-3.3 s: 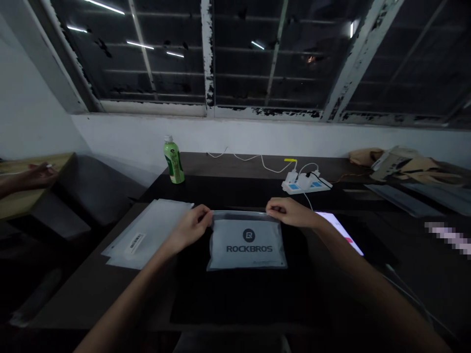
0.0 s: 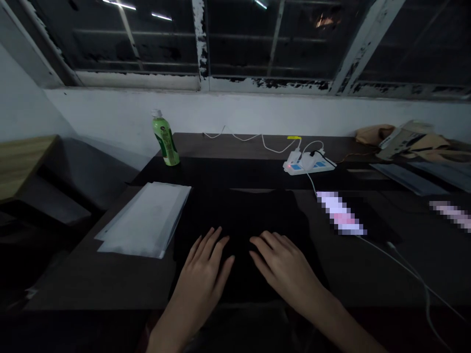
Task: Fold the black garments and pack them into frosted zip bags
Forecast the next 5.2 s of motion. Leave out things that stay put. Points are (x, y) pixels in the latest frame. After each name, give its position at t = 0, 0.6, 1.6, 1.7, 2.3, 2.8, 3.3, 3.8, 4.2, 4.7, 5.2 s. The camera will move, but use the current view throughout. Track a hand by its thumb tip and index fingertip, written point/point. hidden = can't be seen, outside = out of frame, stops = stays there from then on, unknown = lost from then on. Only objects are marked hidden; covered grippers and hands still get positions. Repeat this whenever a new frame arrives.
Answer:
black garment: (244, 245) (252, 245) (262, 236) (248, 234) (249, 246) stops
left hand: (231, 260)/(234, 239) (220, 268)/(223, 260) (198, 156)/(196, 169) (198, 167)/(195, 175) (221, 272)/(224, 219) (212, 197)/(210, 184) (197, 190)/(199, 190) (197, 191)/(198, 192) (201, 190)/(200, 188) (202, 195)/(202, 194) (200, 194)/(201, 189)
right hand: (253, 252)/(248, 246) (335, 250)/(317, 224) unknown

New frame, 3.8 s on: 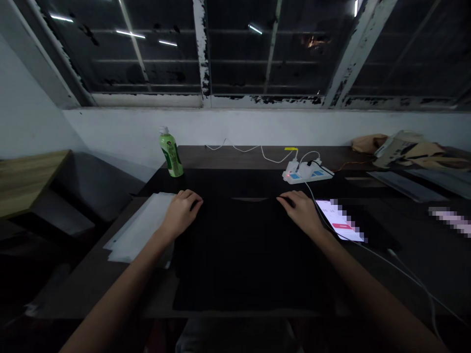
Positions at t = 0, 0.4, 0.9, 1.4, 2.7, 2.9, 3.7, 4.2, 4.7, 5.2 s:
black garment: (248, 253) (249, 254) (249, 254) (250, 253) (254, 265) (254, 269) (252, 260) (216, 257) (216, 260) (216, 263)
left hand: (201, 200)/(202, 202) (205, 200)/(204, 198) (206, 204)/(205, 203) (203, 204)/(205, 199) (190, 257)/(188, 253) (195, 267)/(195, 240) (235, 269)/(224, 223) (178, 239)/(185, 232) (193, 257)/(195, 244) (193, 259)/(197, 247)
right hand: (281, 197)/(279, 198) (284, 200)/(284, 202) (282, 203)/(281, 206) (284, 198)/(286, 203) (332, 260)/(324, 251) (317, 266)/(308, 248) (292, 227)/(290, 223) (223, 212)/(223, 204) (224, 205)/(225, 217) (243, 242)/(245, 242)

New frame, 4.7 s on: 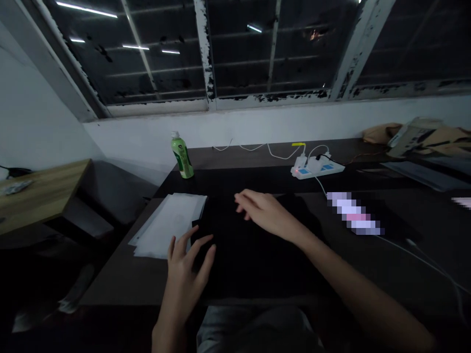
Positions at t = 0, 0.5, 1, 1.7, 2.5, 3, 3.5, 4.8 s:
frosted zip bag with ROCKBROS logo: (170, 224) (170, 224) (170, 224) (170, 224) (194, 200) (252, 207) (258, 214) (251, 212)
black garment: (232, 250) (232, 254) (249, 260) (263, 259) (256, 255) (264, 250) (254, 252) (258, 239)
left hand: (210, 248)/(211, 237) (211, 251)/(213, 239) (225, 258)/(233, 245) (239, 243)/(245, 230) (191, 217)/(194, 210) (236, 232)/(254, 220) (229, 247)/(258, 227) (240, 234)/(250, 230)
right hand: (237, 199)/(238, 211) (257, 234)/(259, 234) (280, 262)/(268, 255) (287, 268)/(283, 251) (272, 246)/(272, 235) (296, 260)/(275, 256) (271, 243)/(259, 241) (278, 234)/(266, 228)

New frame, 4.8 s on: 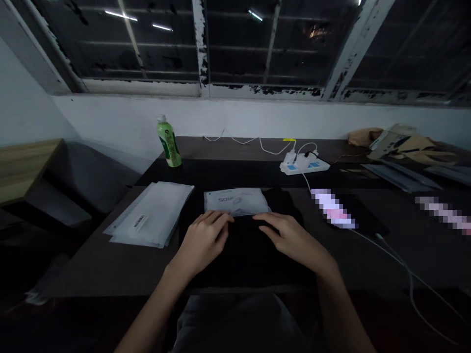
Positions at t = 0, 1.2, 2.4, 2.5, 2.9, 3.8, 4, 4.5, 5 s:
frosted zip bag with ROCKBROS logo: (236, 203) (239, 200) (236, 215) (235, 214) (235, 213) (233, 212) (232, 213) (230, 215) (229, 159)
black garment: (243, 230) (241, 219) hidden hidden hidden hidden hidden hidden hidden
left hand: (224, 225)/(235, 222) (225, 240)/(235, 224) (224, 224)/(232, 212) (224, 225)/(228, 208) (197, 225)/(195, 235) (201, 233)/(199, 242) (198, 235)/(197, 242) (198, 232)/(197, 242) (192, 229)/(197, 241)
right hand: (262, 226)/(251, 220) (260, 223)/(255, 222) (253, 224)/(247, 223) (256, 222)/(246, 220) (229, 240)/(221, 231) (229, 237)/(226, 239) (263, 233)/(258, 232) (256, 226)/(236, 215) (248, 176)/(236, 161)

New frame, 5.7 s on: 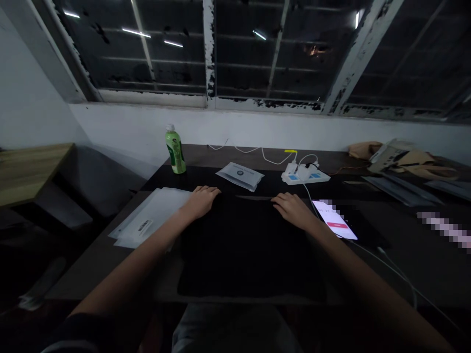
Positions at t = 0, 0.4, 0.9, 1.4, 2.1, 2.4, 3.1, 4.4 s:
black garment: (249, 245) (251, 240) (252, 260) (250, 257) (247, 259) (228, 265) (220, 262) (234, 257)
left hand: (216, 197)/(221, 197) (200, 205)/(207, 207) (202, 282)/(219, 267) (231, 260)/(225, 226) (253, 282)/(236, 239) (215, 250)/(206, 228) (204, 255)/(202, 231) (220, 244)/(240, 228)
right hand: (276, 204)/(272, 203) (297, 224)/(290, 222) (298, 293)/(285, 275) (276, 250)/(273, 232) (256, 232)/(250, 222) (239, 257)/(232, 232) (237, 251)/(246, 231) (229, 278)/(238, 248)

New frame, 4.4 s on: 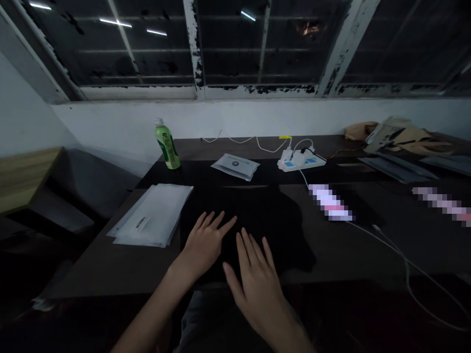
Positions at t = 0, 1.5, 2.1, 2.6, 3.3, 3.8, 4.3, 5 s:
frosted zip bag with barcode label: (153, 214) (153, 212) (154, 211) (201, 183) (241, 204) (230, 198) stops
black garment: (230, 245) (236, 241) (236, 240) (234, 240) (233, 239) (233, 239) (233, 233) (230, 227)
left hand: (218, 233)/(236, 217) (173, 233)/(172, 237) (164, 230)/(168, 217) (189, 203)/(197, 197) (205, 238)/(236, 214) (212, 230)/(233, 216) (212, 230)/(228, 220) (212, 232)/(227, 220)
right hand: (227, 265)/(235, 236) (244, 229)/(240, 217) (243, 230)/(242, 217) (243, 234)/(235, 225) (248, 223)/(237, 224) (245, 220)/(241, 220) (239, 213)/(237, 210) (233, 244)/(226, 217)

